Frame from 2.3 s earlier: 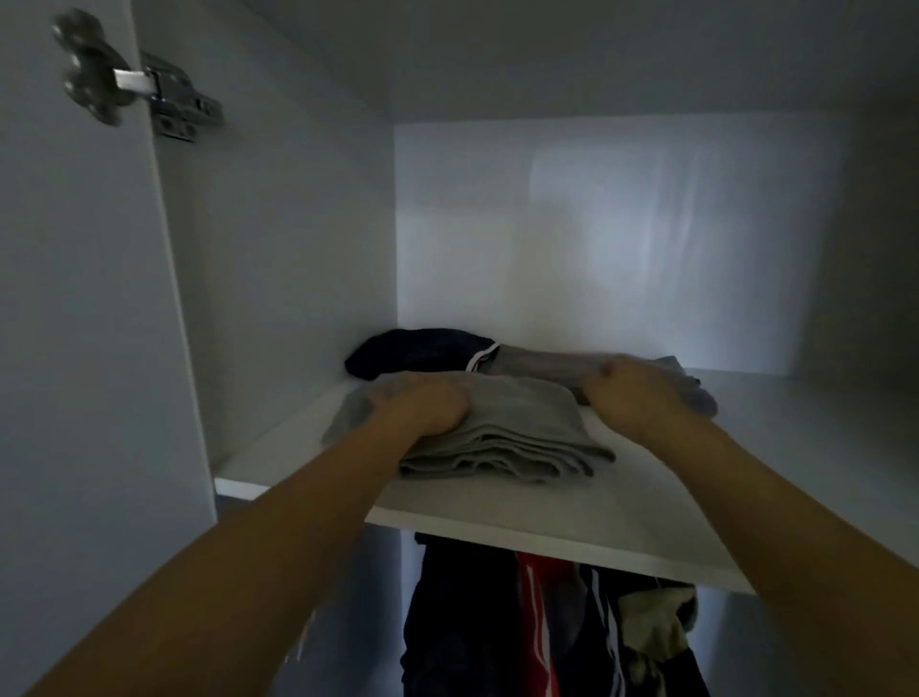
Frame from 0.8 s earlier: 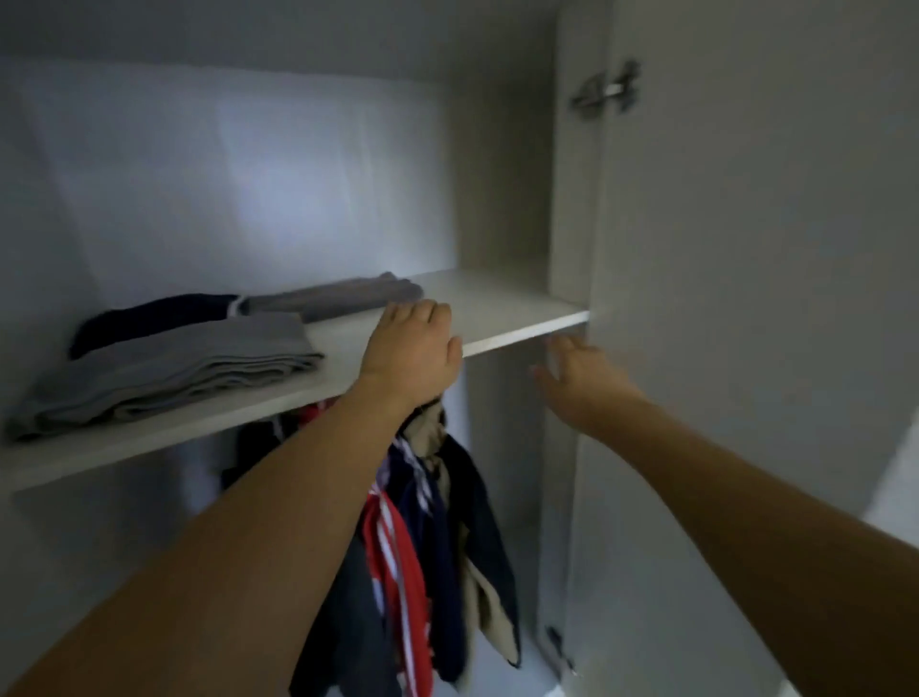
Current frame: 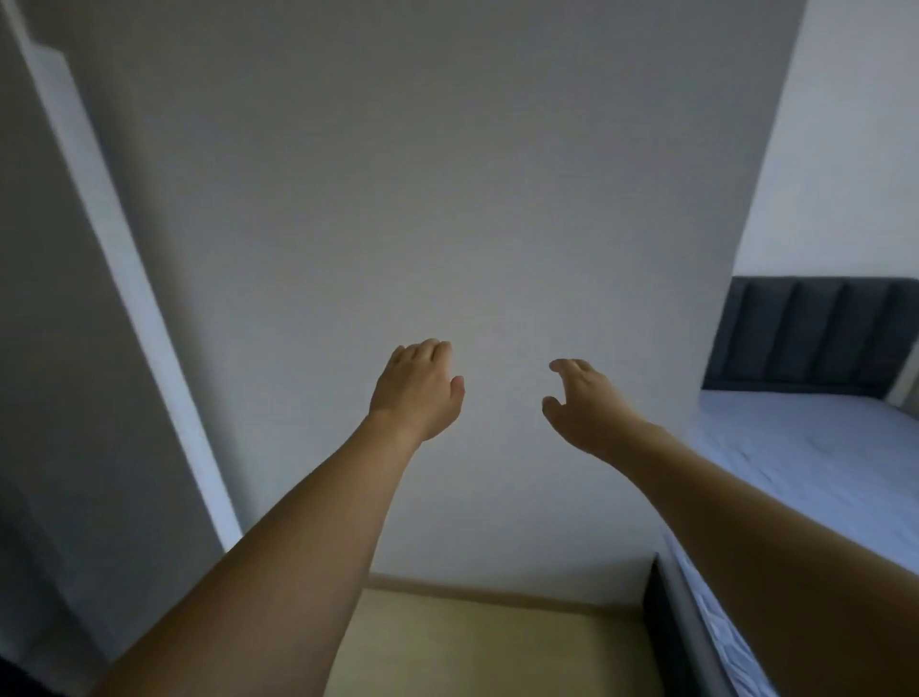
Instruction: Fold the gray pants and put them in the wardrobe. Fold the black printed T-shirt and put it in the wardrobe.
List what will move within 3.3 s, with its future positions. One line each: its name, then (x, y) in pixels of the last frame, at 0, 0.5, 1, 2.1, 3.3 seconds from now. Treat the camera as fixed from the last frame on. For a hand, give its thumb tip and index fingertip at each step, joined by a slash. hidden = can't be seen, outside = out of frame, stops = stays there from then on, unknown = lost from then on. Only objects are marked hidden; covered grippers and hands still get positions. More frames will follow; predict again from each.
left hand: (456, 374)/(443, 353) (875, 409)/(843, 374) outside outside outside
right hand: (549, 396)/(555, 363) outside outside outside outside

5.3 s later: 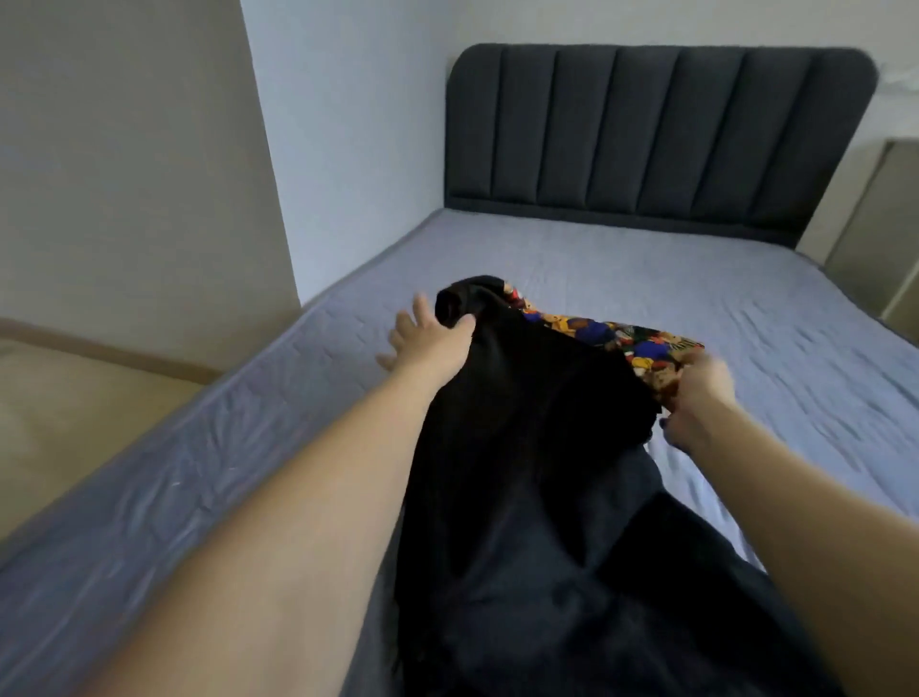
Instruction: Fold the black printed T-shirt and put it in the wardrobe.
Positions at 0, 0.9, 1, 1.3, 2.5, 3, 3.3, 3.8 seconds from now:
black sweatshirt with teddy bear print: (546, 489) (482, 433) (463, 463) (438, 475) (449, 633) outside outside (416, 565)
left hand: (457, 317)/(412, 302) (393, 262)/(366, 215) (469, 437)/(447, 380) outside/(481, 568) outside outside outside (542, 527)/(528, 528)
right hand: (668, 359)/(658, 361) (630, 417)/(615, 430) (640, 478)/(626, 483) (556, 510)/(565, 522) outside/(755, 675) outside outside (681, 479)/(664, 456)

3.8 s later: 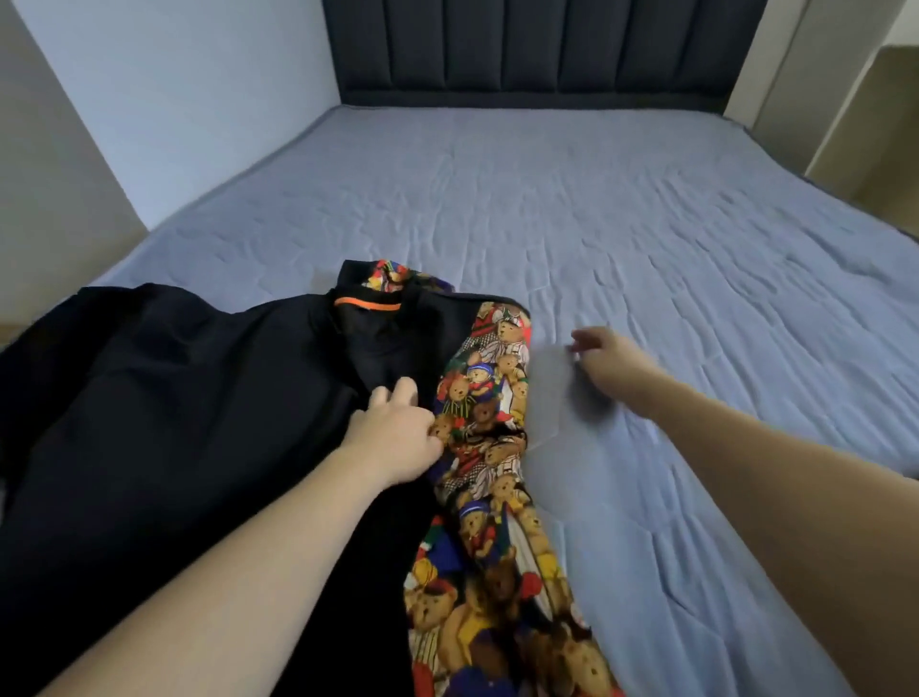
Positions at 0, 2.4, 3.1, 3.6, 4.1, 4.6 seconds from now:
black sweatshirt with teddy bear print: (287, 503) (418, 473) (268, 624) (179, 536) (219, 548) (187, 565)
left hand: (439, 435)/(424, 440) (813, 492)/(725, 414) outside outside outside/(10, 441) outside
right hand: (589, 358)/(573, 337) outside (229, 469)/(265, 414) (123, 386)/(194, 357) (170, 427)/(232, 394) (157, 437)/(226, 399)

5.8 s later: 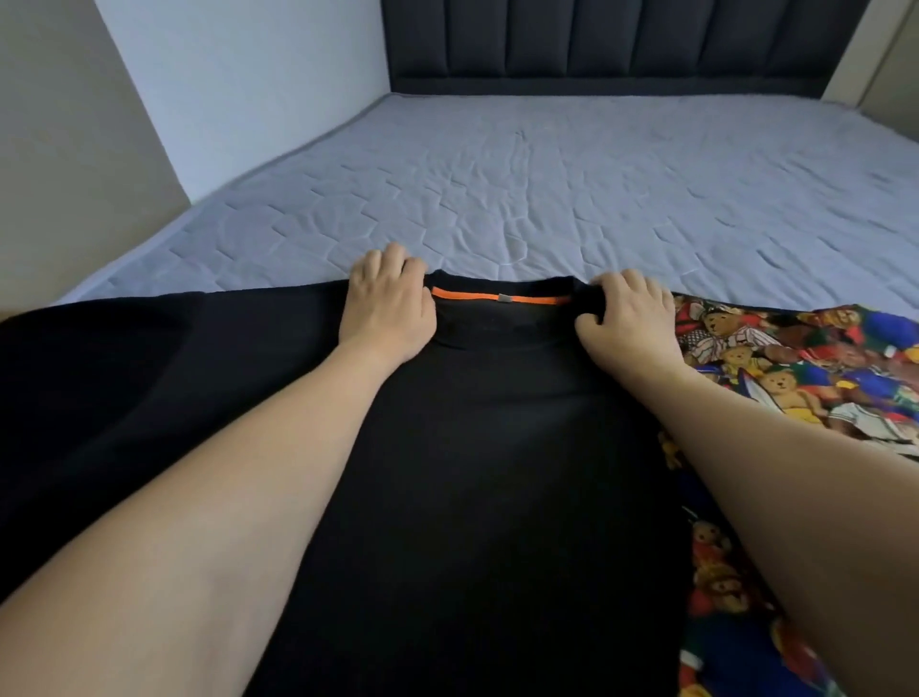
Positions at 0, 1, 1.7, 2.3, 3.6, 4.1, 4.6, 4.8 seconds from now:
black sweatshirt with teddy bear print: (495, 525) (507, 584) (474, 626) (446, 623) (367, 684) (268, 618) (243, 585) outside
left hand: (423, 284)/(418, 268) (406, 353)/(354, 324) (251, 375)/(231, 368) (311, 366)/(265, 332) (166, 426)/(136, 384) outside outside outside
right hand: (588, 313)/(594, 290) (655, 364)/(716, 336) (791, 404)/(821, 390) (611, 377)/(663, 348) (488, 412)/(559, 376) (80, 405)/(136, 344) (47, 423)/(68, 394) (340, 281)/(287, 313)

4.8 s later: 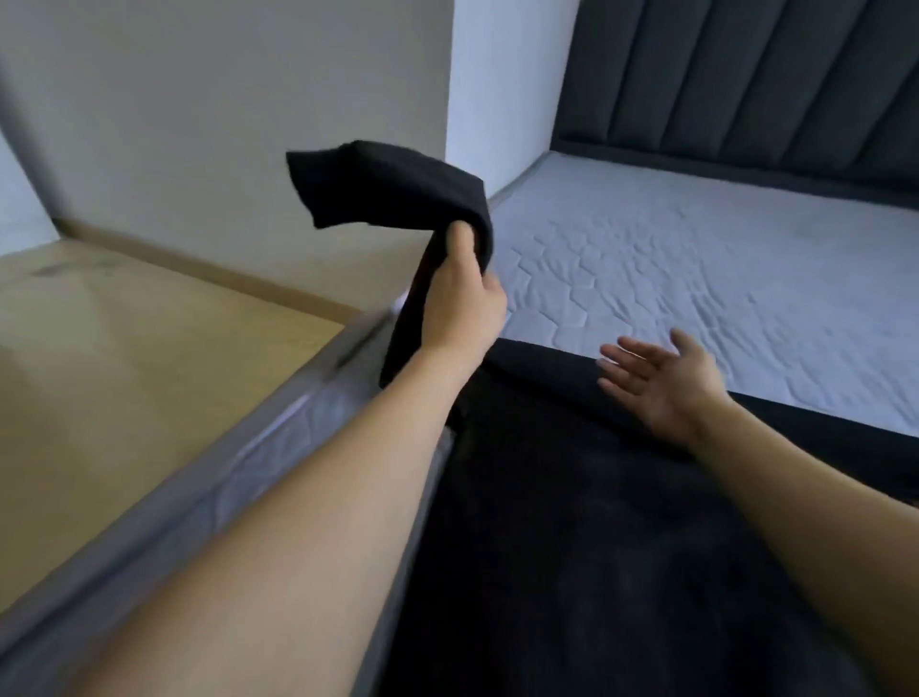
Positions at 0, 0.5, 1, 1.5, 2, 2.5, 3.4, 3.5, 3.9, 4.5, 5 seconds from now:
black sweatshirt with teddy bear print: (632, 546) (671, 582) (683, 588) (643, 577) (666, 576) (672, 565) (670, 582) (673, 591) (688, 590) (690, 601) (774, 618)
left hand: (473, 269)/(466, 229) (600, 396)/(584, 374) (631, 438)/(554, 376) (588, 406)/(536, 362) (572, 401)/(528, 349) (604, 393)/(557, 350) (541, 368)/(486, 345) (538, 363)/(489, 332) (652, 414)/(616, 374) (593, 405)/(558, 364) outside
right hand: (665, 333)/(614, 343) (771, 435)/(773, 431) (787, 465)/(783, 476) (678, 438)/(691, 403) (771, 435)/(793, 423) (750, 424)/(804, 421) (769, 467)/(779, 425) (779, 476)/(793, 435) (784, 479)/(794, 436) (805, 485)/(812, 442) outside

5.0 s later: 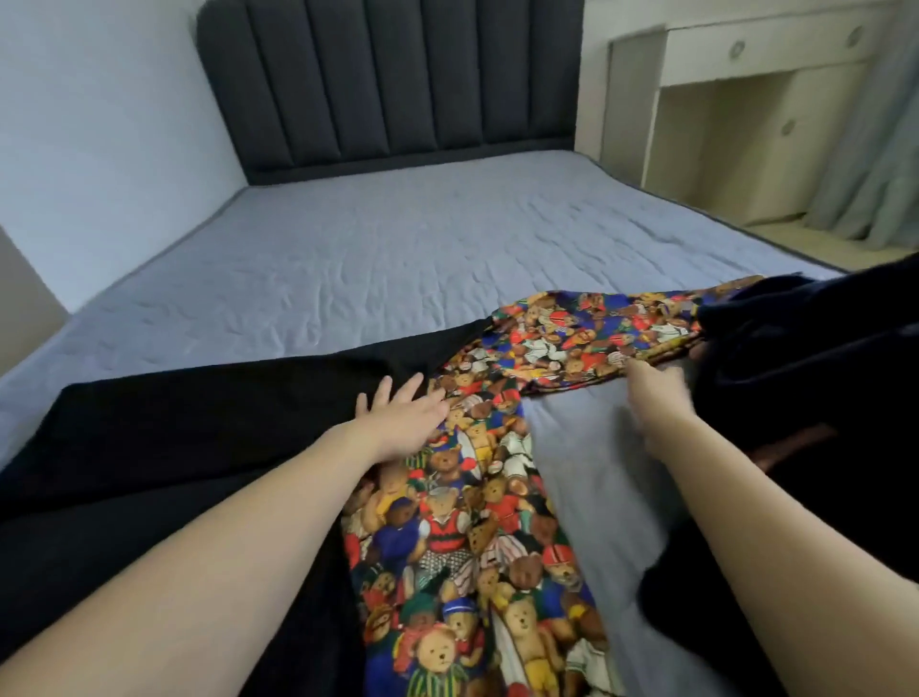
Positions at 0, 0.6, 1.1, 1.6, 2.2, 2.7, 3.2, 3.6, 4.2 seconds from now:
black sweatshirt with teddy bear print: (287, 525) (386, 431) (397, 439) (387, 429) (396, 416) (323, 437) (274, 507) (278, 519) (277, 509)
left hand: (427, 408)/(437, 387) (533, 322)/(533, 322) (562, 347)/(569, 327) (569, 354)/(568, 338) (550, 332)/(559, 321) (238, 232)/(273, 276) (173, 382)/(174, 379) (62, 404)/(68, 391) (62, 420)/(58, 415)
right hand: (628, 362)/(647, 367) (657, 331)/(650, 327) (652, 338)/(685, 329) (634, 311)/(651, 309) (687, 228)/(695, 224) (361, 301)/(339, 274) (263, 399)/(286, 360) (368, 379)/(415, 349) (356, 355)/(395, 323)

